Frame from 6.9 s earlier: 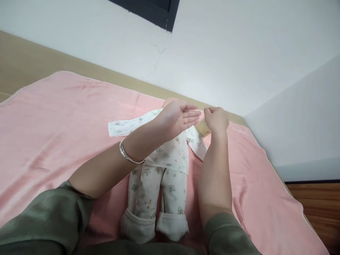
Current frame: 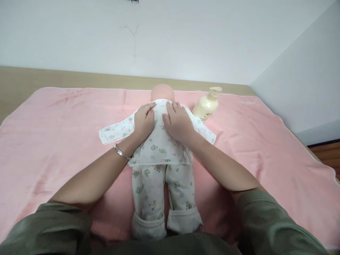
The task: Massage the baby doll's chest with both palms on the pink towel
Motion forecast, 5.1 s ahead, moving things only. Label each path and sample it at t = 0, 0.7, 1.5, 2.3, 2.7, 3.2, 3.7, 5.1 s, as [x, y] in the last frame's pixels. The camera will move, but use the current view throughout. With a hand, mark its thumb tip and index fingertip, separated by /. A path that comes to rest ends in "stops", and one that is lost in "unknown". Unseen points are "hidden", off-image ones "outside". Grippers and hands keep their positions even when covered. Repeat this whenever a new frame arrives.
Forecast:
left hand: [151, 110]/[157, 104] [151, 110]/[157, 105] [151, 111]/[155, 103] [166, 123]/[166, 109] [154, 110]/[157, 107] [156, 108]/[156, 106] [160, 113]/[159, 109] [158, 110]/[161, 104]
right hand: [165, 114]/[167, 102] [155, 129]/[156, 111] [160, 117]/[158, 105] [167, 107]/[165, 107] [162, 120]/[159, 112] [158, 126]/[159, 112] [166, 114]/[169, 106] [162, 123]/[166, 110]

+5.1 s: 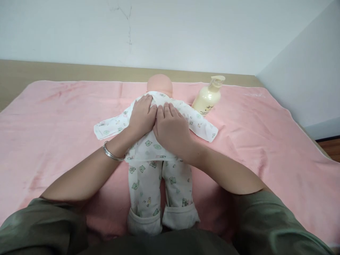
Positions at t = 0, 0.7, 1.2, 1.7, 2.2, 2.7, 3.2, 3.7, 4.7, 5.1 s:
left hand: [155, 103]/[158, 97] [152, 104]/[154, 108] [152, 103]/[153, 109] [154, 107]/[158, 107] [154, 106]/[158, 101] [154, 105]/[157, 101] [154, 106]/[159, 102] [160, 111]/[160, 100] [152, 105]/[156, 106] [154, 107]/[159, 107]
right hand: [159, 118]/[163, 103] [158, 118]/[158, 104] [156, 121]/[158, 105] [161, 111]/[163, 100] [160, 107]/[163, 93] [161, 109]/[162, 94] [159, 114]/[158, 99] [163, 105]/[160, 93] [160, 111]/[157, 97] [161, 111]/[162, 99]

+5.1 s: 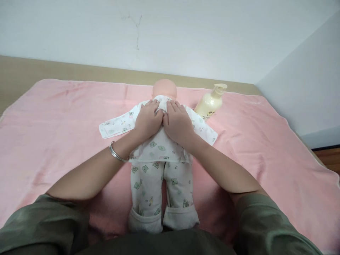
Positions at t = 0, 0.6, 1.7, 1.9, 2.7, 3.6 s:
left hand: [159, 110]/[163, 109] [159, 107]/[163, 105] [160, 109]/[161, 107] [164, 118]/[166, 109] [161, 110]/[164, 107] [160, 108]/[161, 104]
right hand: [165, 114]/[166, 102] [164, 111]/[166, 98] [166, 114]/[165, 104] [167, 108]/[170, 102] [167, 116]/[165, 107] [165, 119]/[163, 108]

